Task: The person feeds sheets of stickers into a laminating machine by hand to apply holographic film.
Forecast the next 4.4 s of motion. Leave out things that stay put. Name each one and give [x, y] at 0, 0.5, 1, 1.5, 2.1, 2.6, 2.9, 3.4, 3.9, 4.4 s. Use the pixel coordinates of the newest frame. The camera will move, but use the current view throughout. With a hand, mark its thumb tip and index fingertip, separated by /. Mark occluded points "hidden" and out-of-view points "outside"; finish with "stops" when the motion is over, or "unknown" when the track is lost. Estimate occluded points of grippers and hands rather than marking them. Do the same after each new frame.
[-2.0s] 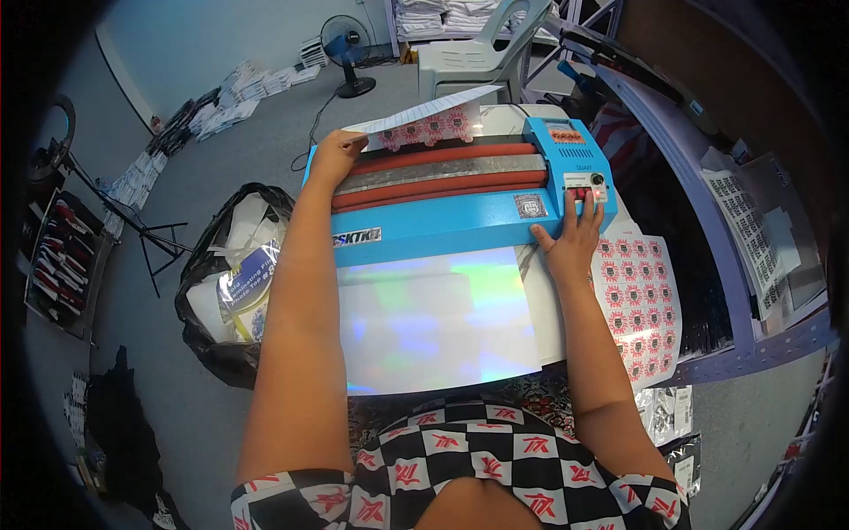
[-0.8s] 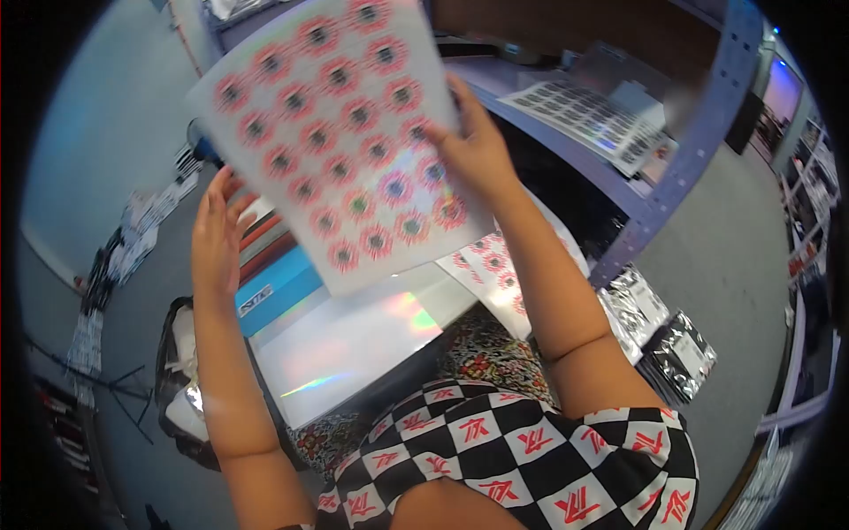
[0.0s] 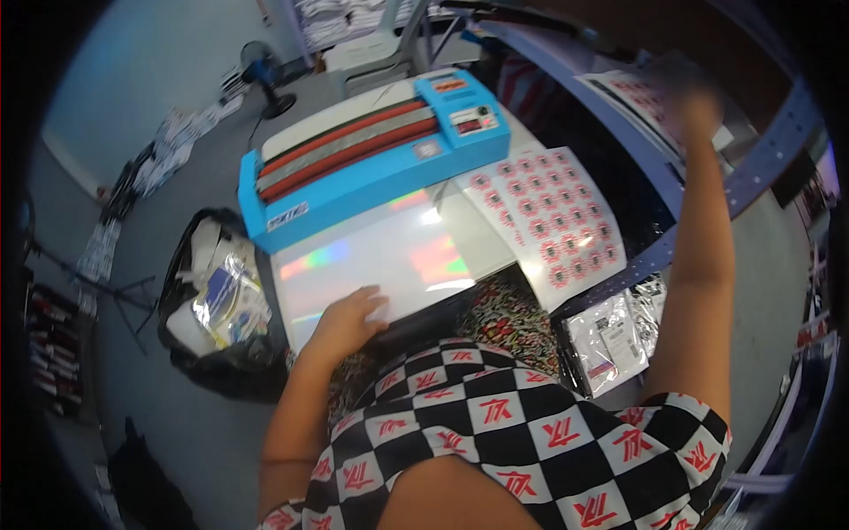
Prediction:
holographic film sheet with white backing: [371, 270] [370, 260] [382, 262] [381, 235] [382, 227] [384, 227] [383, 234] [376, 237] stops
left hand: [380, 326]/[383, 300] [333, 296]/[345, 286] [294, 264]/[291, 258] [309, 253]/[315, 236] [320, 254]/[316, 234] [322, 255]/[317, 234] [305, 254]/[300, 235] [324, 336]/[334, 320] [325, 340]/[337, 333] [326, 333]/[333, 333]
right hand: [675, 95]/[685, 81] [511, 113]/[511, 96] [424, 214]/[416, 191] [427, 191]/[420, 178] [463, 148]/[477, 121] [460, 143]/[478, 118] [456, 152]/[469, 127] [340, 330]/[332, 323] stops

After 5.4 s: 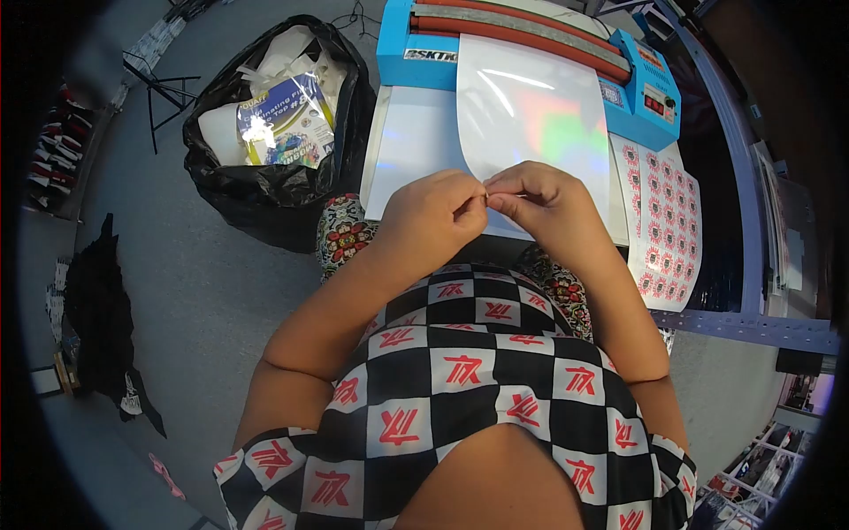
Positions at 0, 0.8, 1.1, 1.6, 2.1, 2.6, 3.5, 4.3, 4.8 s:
holographic film sheet with white backing: [536, 127] [529, 125] [549, 133] [524, 95] [538, 105] [513, 136] [508, 126] [545, 35] [545, 35]
red sticker sheet: [669, 229] [669, 229] [669, 229] [669, 229] [669, 229] [669, 229] [681, 227] [527, 150] [526, 154]
left hand: [476, 203]/[473, 201] [498, 176]/[504, 164] [488, 206]/[492, 197] [457, 220]/[461, 216] outside [543, 6]/[523, 9] outside [508, 87]/[505, 60] [520, 70]/[516, 57]
right hand: [494, 200]/[493, 196] [510, 157]/[506, 164] [623, 47]/[623, 53] unknown

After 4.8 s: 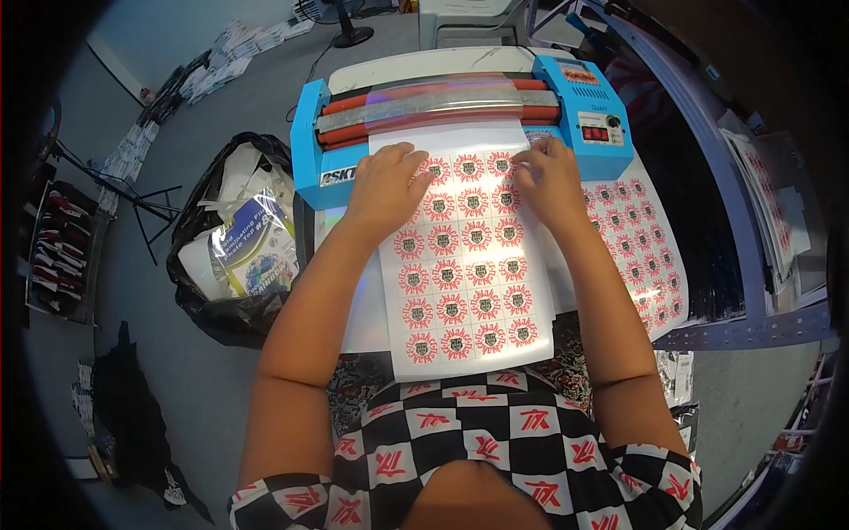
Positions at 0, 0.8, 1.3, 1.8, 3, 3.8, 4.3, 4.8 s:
red sticker sheet: [464, 252] [459, 253] [456, 254] [454, 250] [457, 253] [462, 229] [462, 223] [463, 221]
left hand: [425, 173]/[421, 154] [444, 161]/[438, 143] [455, 114]/[451, 95] [441, 56]/[440, 67] [375, 154]/[370, 139] [411, 180]/[407, 155] [410, 172]/[405, 151] unknown
right hand: [522, 168]/[517, 152] [469, 157]/[471, 140] [472, 153]/[471, 141] [472, 154]/[472, 139] [473, 153]/[470, 139] [505, 158]/[503, 144] [505, 150]/[502, 139] [504, 148]/[502, 137]

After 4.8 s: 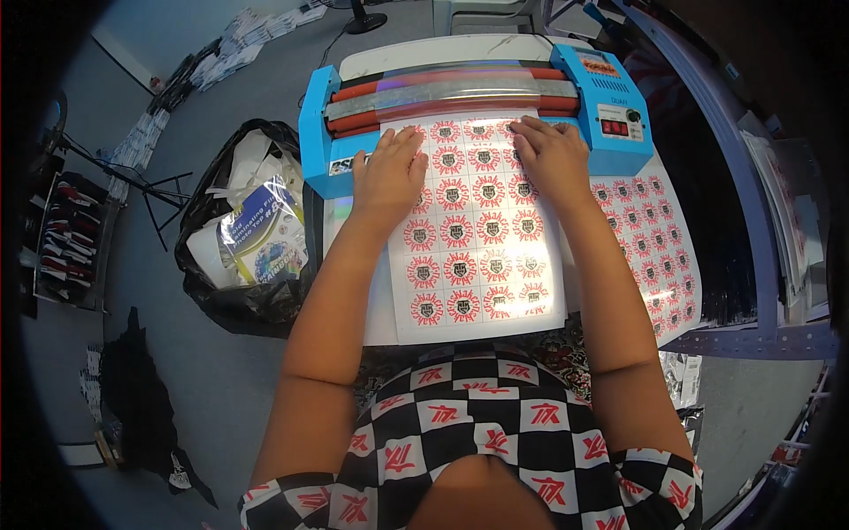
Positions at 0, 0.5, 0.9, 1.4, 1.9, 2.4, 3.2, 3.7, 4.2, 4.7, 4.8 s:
holographic film sheet with white backing: [458, 95] [458, 95] [458, 95] [475, 88] [485, 91] [479, 90] [476, 92] [476, 89] [467, 85] [459, 101] [459, 101]
right hand: [520, 139]/[518, 127] [521, 137]/[517, 126] [523, 139]/[520, 124] [528, 143]/[522, 128] [529, 142]/[523, 130] [601, 144]/[609, 121] [546, 149]/[551, 124] [564, 149]/[566, 126] [624, 162]/[625, 139] [575, 387]/[567, 379] [574, 402]/[565, 393]

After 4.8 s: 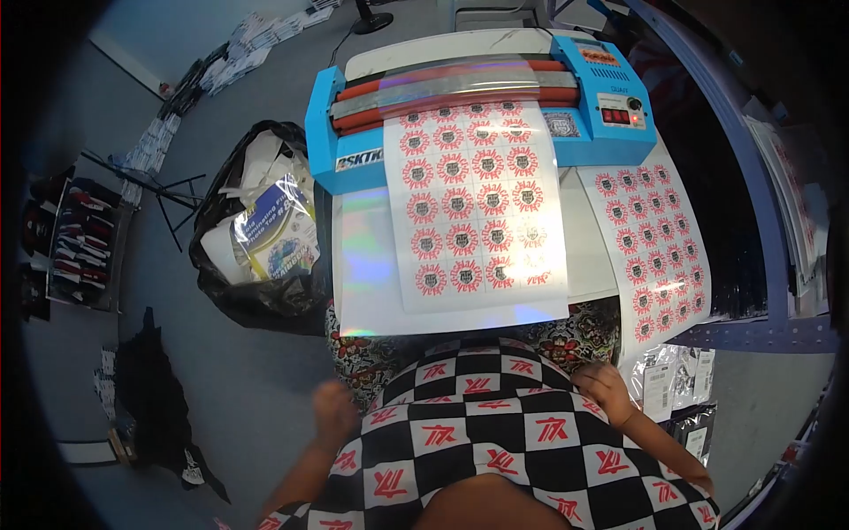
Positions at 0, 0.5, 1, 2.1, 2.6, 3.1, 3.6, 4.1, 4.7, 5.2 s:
left hand: [350, 395]/[348, 387] [382, 397]/[381, 386] [377, 390]/[357, 370] [380, 394]/[358, 373] [381, 395]/[359, 373] [379, 394]/[359, 372] [377, 392]/[358, 370] [377, 393]/[358, 371] [378, 394]/[359, 371] [369, 384]/[354, 370]
right hand: [584, 389]/[575, 379] [561, 384]/[551, 367] [567, 377]/[555, 366] stops

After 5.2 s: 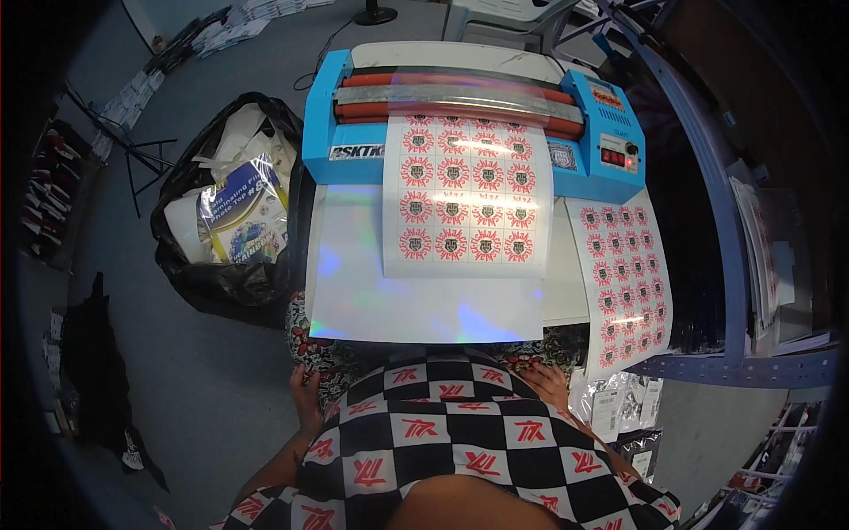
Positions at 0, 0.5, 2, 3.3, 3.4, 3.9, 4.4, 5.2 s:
left hand: [324, 384]/[310, 367] [324, 386]/[316, 371] [331, 393]/[315, 370] [336, 398]/[316, 373] [337, 398]/[316, 373] [329, 391]/[316, 372] stops

